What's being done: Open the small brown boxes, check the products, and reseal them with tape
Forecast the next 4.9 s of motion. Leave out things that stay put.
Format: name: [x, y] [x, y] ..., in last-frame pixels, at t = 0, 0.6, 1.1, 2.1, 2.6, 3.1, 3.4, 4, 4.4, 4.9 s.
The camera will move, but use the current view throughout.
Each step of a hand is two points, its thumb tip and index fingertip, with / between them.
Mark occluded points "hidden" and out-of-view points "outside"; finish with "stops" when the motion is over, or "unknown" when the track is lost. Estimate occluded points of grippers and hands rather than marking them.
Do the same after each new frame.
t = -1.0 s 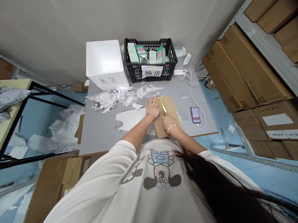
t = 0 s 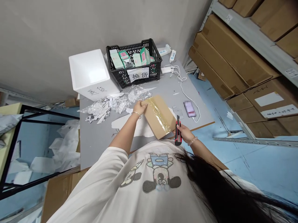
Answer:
brown cardboard box: [159, 116] [153, 116] stops
red and black utility knife: [178, 132] [177, 105] [178, 109] [178, 110] [180, 112] [180, 115] [180, 114] [176, 109] [179, 114] [186, 115]
left hand: [146, 104]/[141, 101] [143, 128]/[135, 126] [163, 119]/[157, 111] [160, 120]/[157, 111] [160, 120]/[157, 111] [160, 120]/[156, 111] [160, 120]/[157, 111] [161, 119]/[157, 111] [161, 120]/[157, 111] [134, 123]/[129, 120]
right hand: [177, 125]/[175, 126] [176, 101]/[175, 102] [174, 105]/[174, 108] [176, 109]/[176, 111] [180, 111]/[179, 114] [181, 115]/[180, 118] [181, 114]/[180, 117] [177, 108]/[175, 110] [180, 115]/[180, 117] [186, 113]/[184, 114]

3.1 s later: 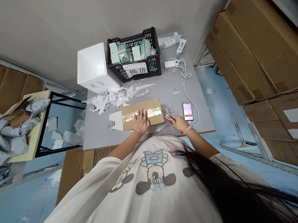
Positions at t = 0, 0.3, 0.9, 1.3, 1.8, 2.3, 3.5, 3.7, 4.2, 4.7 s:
brown cardboard box: [142, 115] [142, 114] [142, 114] [143, 115] [143, 114] [144, 113] [146, 111] [146, 107] [147, 112] [146, 113]
red and black utility knife: [170, 119] [170, 118] [167, 111] [170, 117] [181, 119] [172, 114] [171, 122] [171, 122] [171, 119] [174, 114]
left hand: [148, 121]/[146, 111] [148, 120]/[146, 111] [148, 120]/[146, 111] [148, 121]/[146, 111] [122, 120]/[120, 116] [133, 128]/[132, 126] [130, 113]/[129, 112] [131, 111]/[131, 110] [132, 117]/[129, 117] [151, 123]/[148, 114]
right hand: [170, 119]/[169, 121] [170, 118]/[170, 121] [167, 111]/[166, 112] [169, 119]/[170, 121] [180, 117]/[178, 117] [170, 120]/[174, 115] [161, 103]/[164, 102] [163, 102]/[163, 98] [171, 111]/[172, 108] [173, 113]/[172, 112]

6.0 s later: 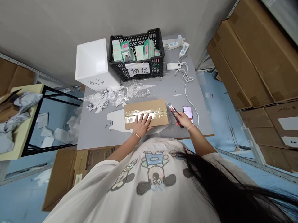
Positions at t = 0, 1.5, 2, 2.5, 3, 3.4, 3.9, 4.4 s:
brown cardboard box: [146, 115] [147, 116] [147, 116] [147, 114] [148, 115] [149, 114] [151, 118] [150, 119]
red and black utility knife: [176, 115] [179, 122] [179, 125] [179, 130] [192, 124] [160, 129] [141, 129] [136, 128]
left hand: [152, 127]/[152, 117] [152, 130]/[152, 118] [153, 129]/[153, 118] [153, 127]/[153, 116] [140, 114]/[142, 109] [126, 107]/[128, 102] [130, 111]/[131, 108] [130, 115]/[131, 112]
right hand: [174, 113]/[174, 116] [176, 121]/[176, 123] [175, 123]/[176, 125] [175, 129]/[176, 131] [191, 121]/[191, 124] [160, 129]/[160, 129] [143, 131]/[144, 131] [140, 130]/[143, 129]

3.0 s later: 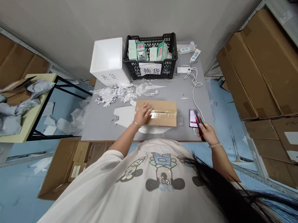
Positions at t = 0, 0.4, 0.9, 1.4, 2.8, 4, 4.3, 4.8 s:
red and black utility knife: [200, 126] [169, 127] [151, 125] [148, 123] [157, 115] [161, 124] [162, 108] [169, 112]
left hand: [149, 111]/[151, 106] [135, 103]/[137, 98] [139, 107]/[139, 105] [138, 111]/[139, 109] [143, 127]/[140, 110] [141, 116]/[138, 115] [147, 122]/[143, 123] [141, 108]/[140, 106]
right hand: [199, 124]/[198, 127] [168, 127]/[167, 128] [150, 128]/[151, 129] [148, 126]/[150, 125] [161, 115]/[161, 116] [160, 120]/[161, 120] [158, 105]/[159, 107] unknown

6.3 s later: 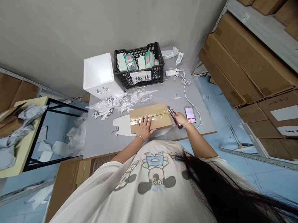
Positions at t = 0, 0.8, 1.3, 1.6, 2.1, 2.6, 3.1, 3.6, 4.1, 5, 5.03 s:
red and black utility knife: [175, 118] [178, 118] [180, 119] [180, 119] [181, 123] [190, 124] [176, 118] [172, 121] stops
right hand: [172, 115]/[172, 117] [173, 117]/[175, 118] [175, 118]/[177, 119] [175, 118]/[177, 119] [175, 123]/[178, 124] [186, 121]/[185, 122] [175, 121]/[179, 119] [158, 126]/[155, 120] [154, 131]/[152, 123] [155, 132]/[153, 130] [155, 133]/[153, 132]

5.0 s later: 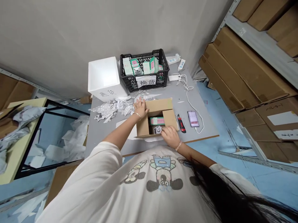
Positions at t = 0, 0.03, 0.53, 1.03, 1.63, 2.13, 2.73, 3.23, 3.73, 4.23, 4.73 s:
brown cardboard box: [156, 119] [157, 119] [157, 123] [152, 123] [156, 125] [153, 124] [155, 119] [153, 104] stops
green and pink product carton: [157, 121] [157, 121] [157, 121] [157, 121] [157, 121] [156, 120] [155, 115] [159, 100] [160, 133] [157, 126] [158, 125]
left hand: [148, 109]/[144, 100] [149, 112]/[144, 101] [141, 123]/[136, 111] [133, 127]/[127, 120] [150, 142]/[145, 132] [142, 143]/[145, 139] [141, 133]/[145, 132] [141, 116]/[141, 115] [139, 127]/[135, 116] [153, 128]/[153, 119] [153, 119]/[152, 120]
right hand: [162, 135]/[159, 133] [163, 136]/[160, 135] [164, 146]/[164, 142] [162, 123]/[167, 115] [183, 116]/[187, 113] [167, 122]/[163, 114] [166, 118]/[164, 111] [173, 104]/[174, 95] [165, 130]/[162, 128] [158, 133]/[152, 133] [159, 128]/[162, 121]

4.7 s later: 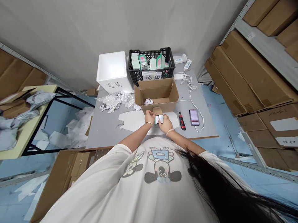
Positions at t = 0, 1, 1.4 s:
left hand: [155, 113]/[153, 114] [159, 126]/[159, 116] [160, 126]/[161, 115]

